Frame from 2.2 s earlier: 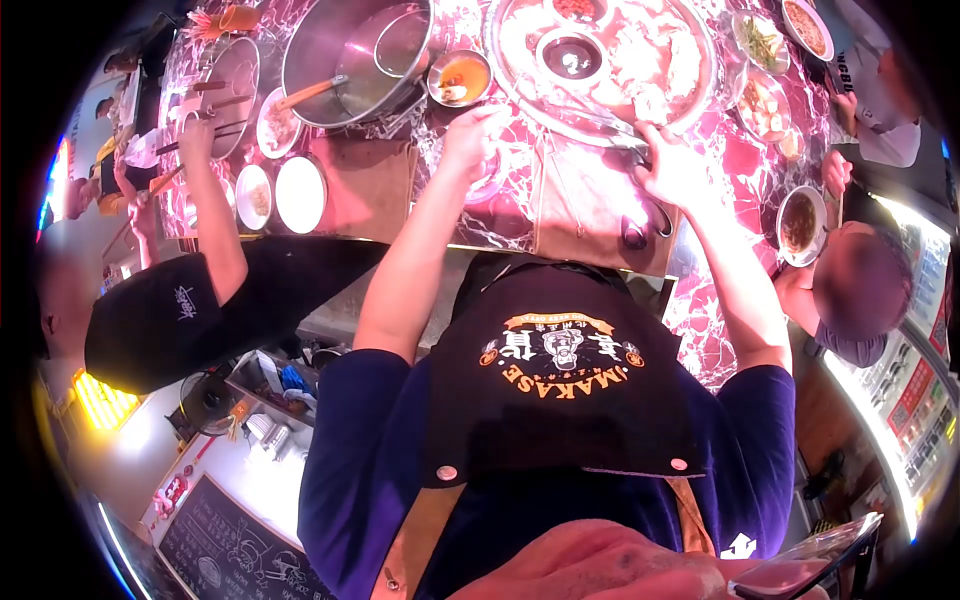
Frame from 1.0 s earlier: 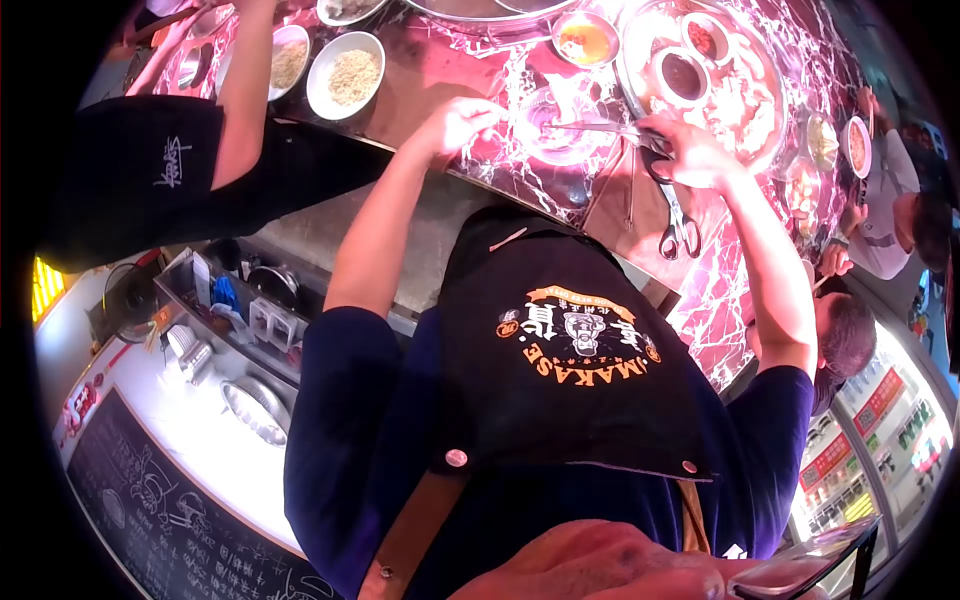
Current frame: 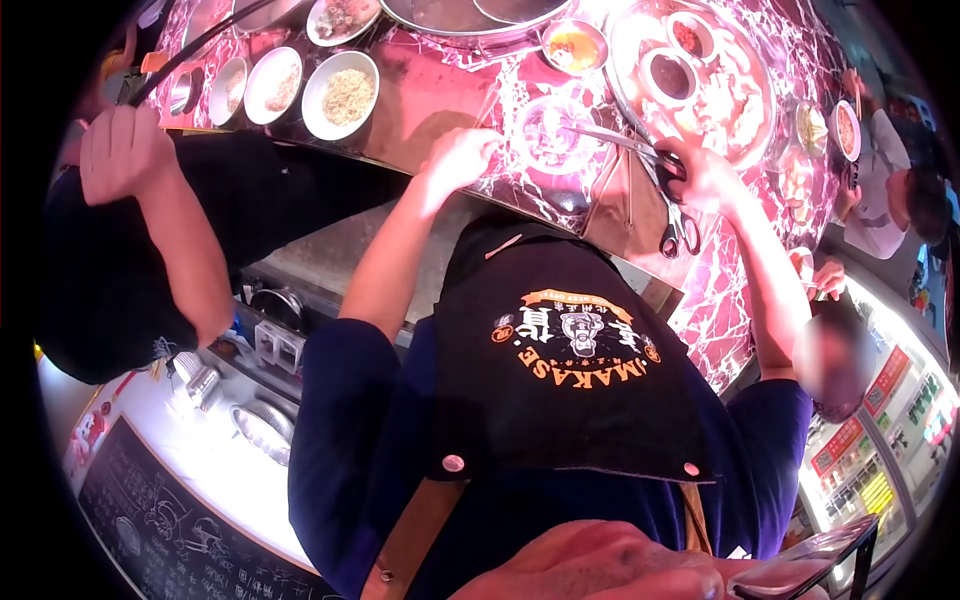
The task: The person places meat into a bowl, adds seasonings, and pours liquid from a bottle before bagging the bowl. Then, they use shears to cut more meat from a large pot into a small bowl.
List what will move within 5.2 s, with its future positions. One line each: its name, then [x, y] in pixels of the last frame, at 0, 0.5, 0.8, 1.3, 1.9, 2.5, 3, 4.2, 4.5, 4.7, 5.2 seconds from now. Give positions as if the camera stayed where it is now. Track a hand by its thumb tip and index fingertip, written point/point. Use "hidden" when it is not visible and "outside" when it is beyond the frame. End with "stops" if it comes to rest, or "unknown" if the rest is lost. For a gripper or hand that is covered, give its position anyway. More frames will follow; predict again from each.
black-handled kitchen shears: [633, 145] [623, 151] [616, 147] [626, 155] [736, 60] [738, 26] [744, 35] [742, 30] [718, 24] [727, 28] [678, 106]
dark slice of meat: hidden hidden hidden hidden hidden outside outside outside outside outside [611, 72]
left hand: [494, 144]/[500, 137] [506, 153]/[514, 147] [522, 158]/[529, 153] [511, 150]/[514, 148] [575, 71]/[578, 67] [668, 31]/[672, 35] [677, 31]/[681, 32] [673, 25]/[679, 25] [672, 34]/[679, 34] [660, 28]/[666, 26] [547, 138]/[552, 129]
right hand: [674, 185]/[657, 146] [657, 189]/[649, 151] [650, 181]/[642, 146] [670, 180]/[655, 154] [757, 84]/[748, 52] [770, 40]/[755, 17] [762, 48]/[751, 17] [768, 47]/[751, 18] [747, 35]/[726, 12] [759, 49]/[741, 22] [730, 144]/[706, 100]

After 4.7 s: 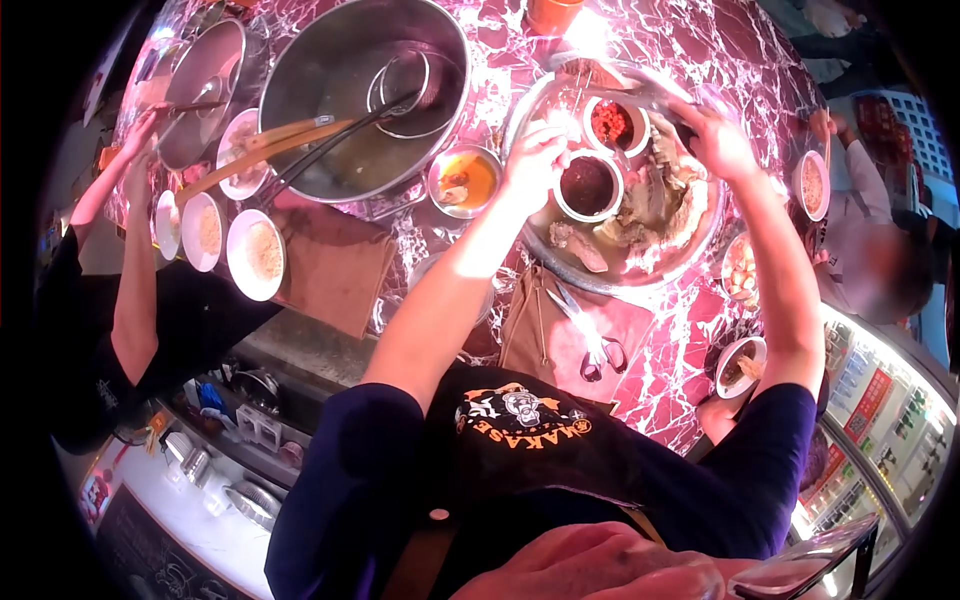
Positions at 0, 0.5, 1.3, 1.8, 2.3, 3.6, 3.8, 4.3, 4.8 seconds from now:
black-handled kitchen shears: [660, 105] [573, 260] [503, 329] [499, 333] [490, 333] [550, 311] stops
two-pronged metal fork: hidden [446, 299] [419, 337] [410, 333] [402, 340] [488, 314] [458, 316] hidden hidden
clear plastic bowl: [450, 291] [450, 291] [450, 291] [450, 291] [450, 291] [774, 297] [774, 286] [768, 310] [443, 279]
dark slice of meat: [590, 73] [459, 284] [428, 328] [432, 318] [432, 318] hidden hidden hidden hidden
left hand: [562, 140]/[572, 134] [428, 321]/[436, 305] [401, 355]/[415, 351] [391, 349]/[402, 347] [384, 360]/[396, 358] [475, 337]/[480, 334] [443, 335]/[449, 333] [413, 324]/[422, 320] [389, 323]/[404, 322]
right hand: [697, 135]/[674, 101] [619, 328]/[591, 277] [508, 398]/[513, 358] [505, 394]/[507, 364] [494, 393]/[502, 362] [765, 311]/[793, 313] [765, 300]/[792, 300] [747, 338]/[762, 337] [504, 372]/[503, 361]

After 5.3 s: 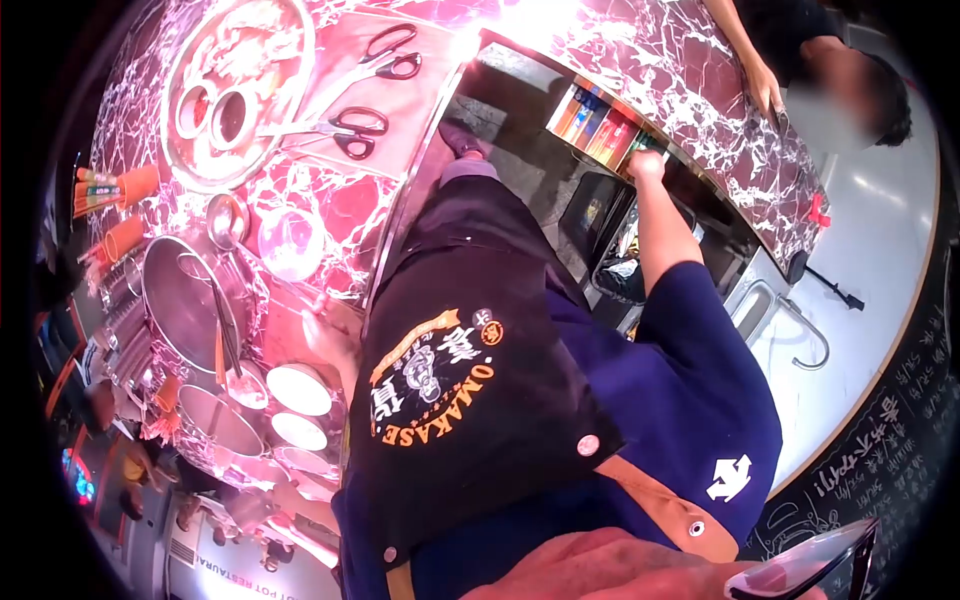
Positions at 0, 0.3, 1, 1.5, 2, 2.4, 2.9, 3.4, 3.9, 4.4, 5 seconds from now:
black-handled kitchen shears: [329, 129] [329, 129] [329, 129] [329, 129] [329, 129] [329, 129] [331, 134] [348, 110] [314, 70] [260, 83] [217, 146]
two-pronged metal fork: hidden hidden hidden [284, 337] [382, 400] [345, 355] hidden hidden hidden hidden [199, 242]
bunch of wrapped chopsticks: [642, 144] [635, 145] [645, 168] [369, 107] [104, 193] hidden hidden hidden hidden hidden hidden
left hand: [301, 314]/[320, 297] [300, 318]/[319, 306] [304, 303]/[323, 290] [309, 340]/[323, 325] [400, 389]/[402, 371] [368, 356]/[371, 341] [248, 291]/[244, 280] [167, 222]/[171, 218] [199, 177]/[204, 176] [198, 175]/[195, 170] [211, 249]/[205, 242]
right hand: [632, 157]/[637, 161] [625, 157]/[627, 159] [640, 166]/[629, 166] [429, 133]/[426, 137] [114, 160]/[114, 146] unknown

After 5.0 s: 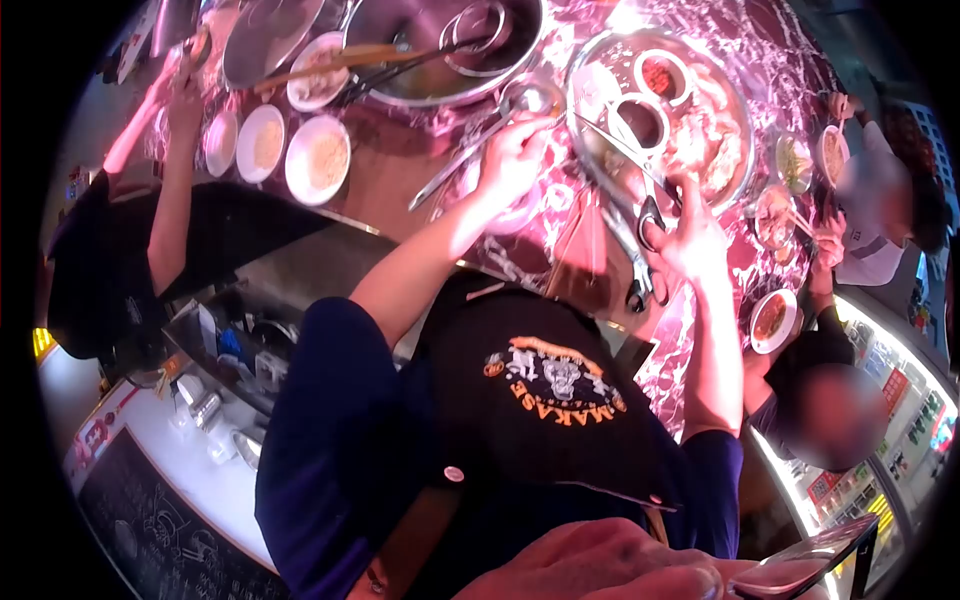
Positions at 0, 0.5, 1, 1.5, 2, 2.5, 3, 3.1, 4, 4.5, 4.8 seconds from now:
black-handled kitchen shears: [643, 187] [552, 237] [547, 251] [553, 232] [597, 249] [636, 245] [644, 186] [637, 176] [637, 150] [649, 141] [657, 150]
two-pronged metal fork: [552, 118] [473, 216] hidden hidden hidden hidden hidden hidden hidden hidden hidden
left hand: [542, 135]/[548, 123] [463, 232]/[471, 223] [441, 234]/[449, 223] [424, 240]/[431, 229] [473, 210]/[476, 204] [502, 199]/[504, 195] [496, 197]/[496, 197] [491, 200]/[493, 197] [501, 190]/[505, 183] [522, 163]/[525, 158] [535, 122]/[534, 119]
right hand: [654, 224]/[677, 182] [559, 283]/[569, 249] [550, 302]/[569, 268] [561, 271]/[564, 244] [592, 282]/[599, 258] [633, 271]/[643, 246] [652, 221]/[664, 201] [643, 200]/[654, 184] [659, 166]/[662, 148] [662, 169]/[667, 151] [673, 182]/[679, 164]

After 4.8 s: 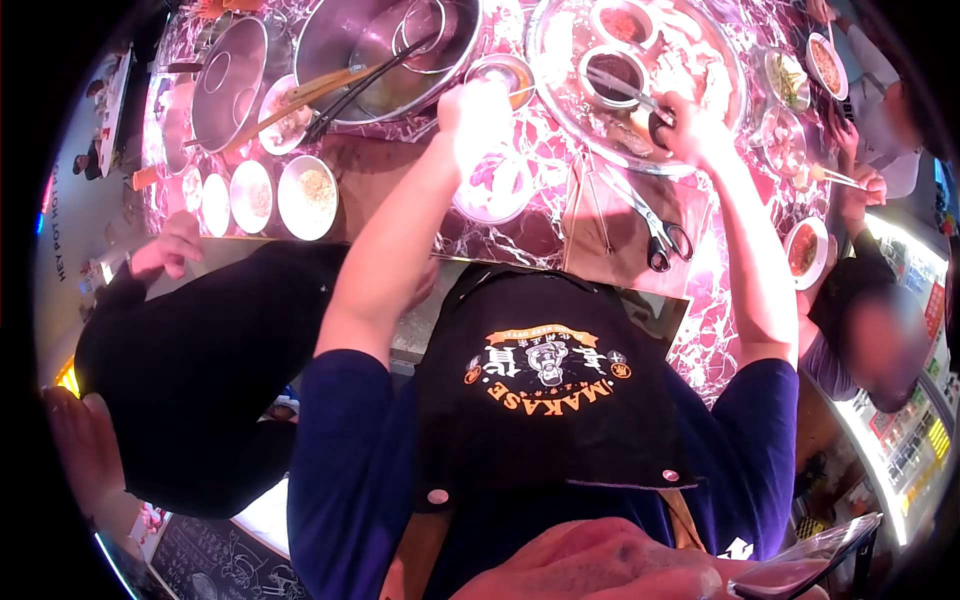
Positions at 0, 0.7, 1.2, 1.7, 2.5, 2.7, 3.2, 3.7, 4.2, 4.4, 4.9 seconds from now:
black-handled kitchen shears: [638, 97] [609, 130] [622, 119] [539, 185] [569, 222] [578, 221] [452, 51] [438, 40] [442, 58] [433, 67] [422, 68]
two-pronged metal fork: hidden hidden hidden hidden hidden hidden [416, 189] [392, 178] [376, 163] [379, 164] [371, 165]
pale yellowish chunk of meat: hidden hidden hidden hidden hidden hidden hidden hidden hidden [410, 98] [386, 109]
left hand: [498, 103]/[498, 100] [598, 214]/[620, 196] [489, 125]/[482, 112] [452, 232]/[457, 225] [440, 223]/[439, 223] [464, 200]/[457, 207] [417, 223]/[427, 228] [380, 200]/[389, 206] [366, 188]/[373, 193] [369, 195]/[378, 201] [363, 203]/[373, 208]
right hand: [661, 128]/[663, 107] [618, 156]/[631, 131] [645, 151]/[648, 117] [592, 194]/[565, 170] [599, 260]/[595, 232] [592, 252]/[591, 227] [501, 72]/[484, 41] [450, 30]/[458, 23] [459, 36]/[461, 37] [453, 40]/[447, 46] [448, 53]/[429, 52]

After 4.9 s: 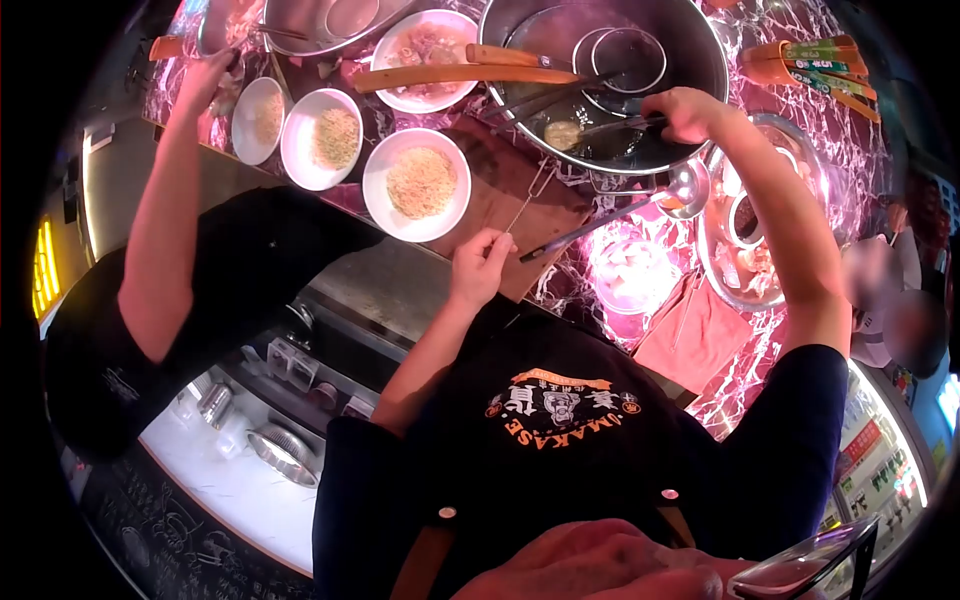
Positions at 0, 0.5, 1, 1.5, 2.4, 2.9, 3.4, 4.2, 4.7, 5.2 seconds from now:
black-handled kitchen shears: [630, 123] [622, 115] [612, 104] [595, 108] [682, 167] [698, 325] [707, 327] [401, 407] [242, 362] [175, 284]
two-pronged metal fork: [530, 196] [518, 202] [516, 197] [516, 194] [557, 180] [602, 301] [505, 332] [382, 369] [233, 377] [161, 287]
clear plastic bowl: [631, 276] [631, 276] [631, 276] [631, 276] [631, 276] [631, 276] [631, 276] [382, 376] [240, 380] [163, 291]
pale yellowish chunk of meat: [562, 135] [561, 128] [560, 122] [543, 125] [597, 131] [640, 302] [641, 305] [380, 359] [240, 369] [166, 282]
left hand: [505, 238]/[511, 247] [498, 244]/[502, 250] [497, 240]/[501, 245] [495, 234]/[499, 241] [527, 209]/[534, 192] [578, 319]/[581, 306] [570, 315]/[569, 308] [372, 377]/[374, 373] [253, 389]/[260, 392] [172, 300]/[178, 304]
right hand: [670, 136]/[644, 112] [650, 117]/[629, 98] [646, 110]/[633, 101] [645, 115]/[615, 97] [726, 210]/[712, 175] [724, 359]/[724, 328] [727, 359]/[727, 331] [441, 439]/[422, 408] [255, 373]/[247, 358] [184, 297]/[177, 283]

